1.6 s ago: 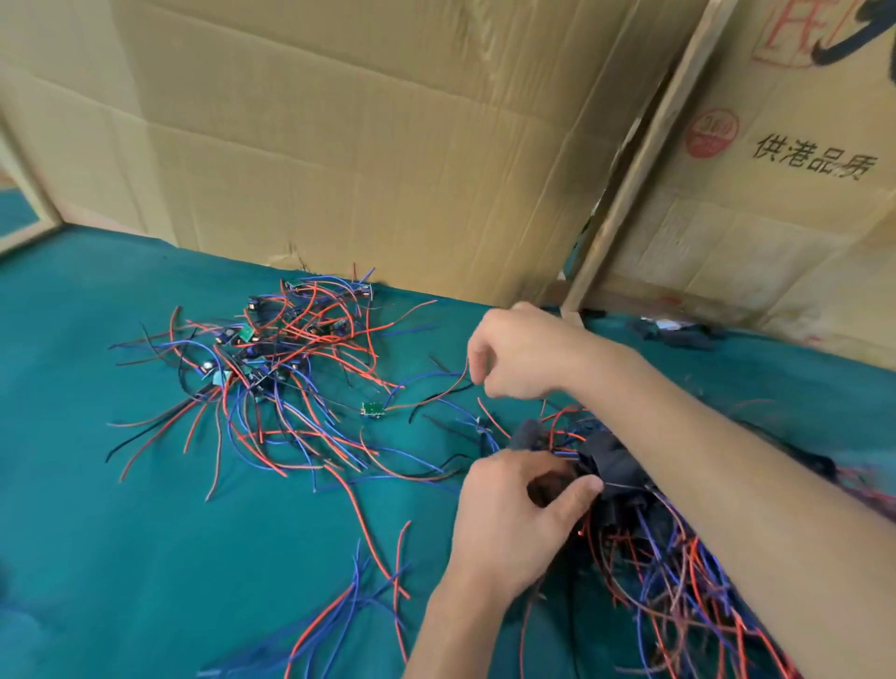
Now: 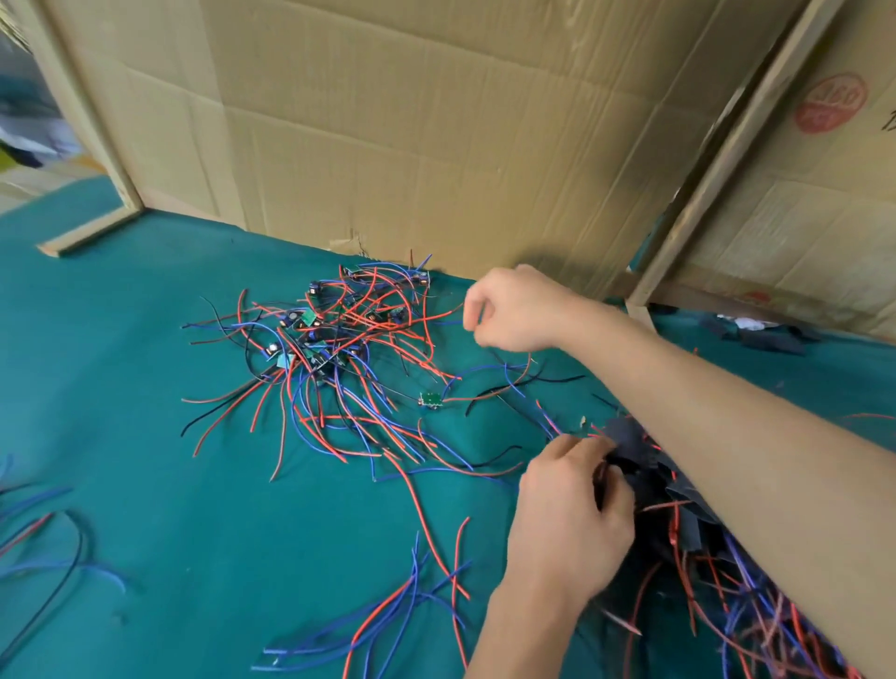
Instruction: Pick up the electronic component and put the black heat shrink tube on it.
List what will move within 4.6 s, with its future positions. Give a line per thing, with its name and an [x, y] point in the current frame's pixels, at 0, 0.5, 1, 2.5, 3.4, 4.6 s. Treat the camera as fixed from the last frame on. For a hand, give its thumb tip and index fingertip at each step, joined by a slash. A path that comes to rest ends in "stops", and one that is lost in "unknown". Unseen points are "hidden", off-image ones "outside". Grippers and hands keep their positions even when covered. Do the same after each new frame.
small circuit board with red and blue wires: hidden hidden hidden [559, 426] [581, 454] [601, 451]
black heat shrink tube: hidden hidden hidden hidden [598, 443] [616, 407]

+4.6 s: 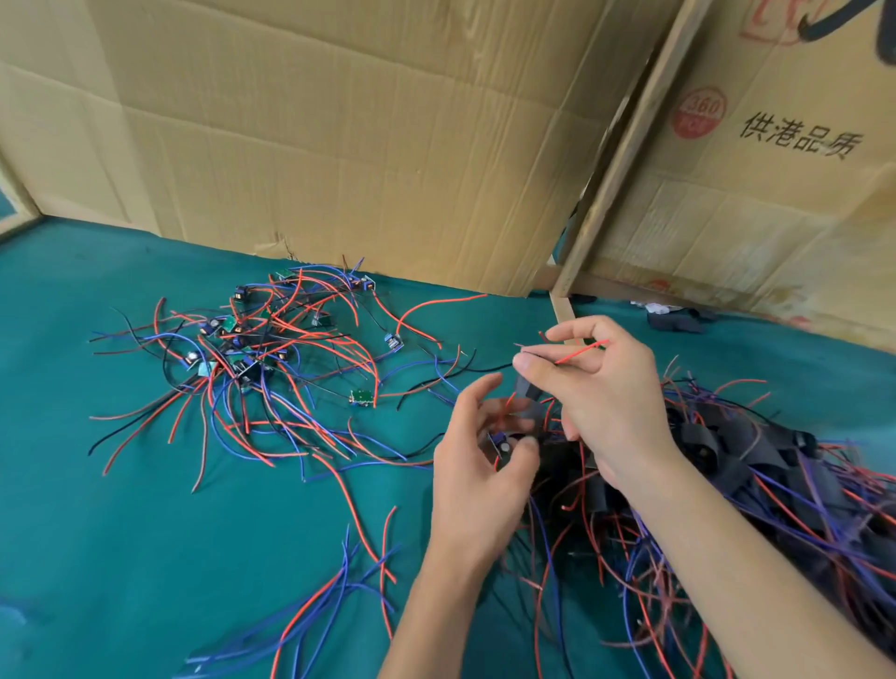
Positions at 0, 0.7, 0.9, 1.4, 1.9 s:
small circuit board with red and blue wires: [515, 428] [536, 426] stops
black heat shrink tube: [526, 388] [526, 410] [529, 405] [537, 404] [530, 411]
left hand: [528, 442]/[509, 381] [525, 430]/[510, 396] [524, 421]/[530, 430] [540, 442]/[523, 411] [542, 442]/[532, 405]
right hand: [520, 357]/[552, 340] [516, 383]/[532, 362] [519, 374]/[539, 357] [531, 369]/[552, 353] [531, 392]/[541, 390]

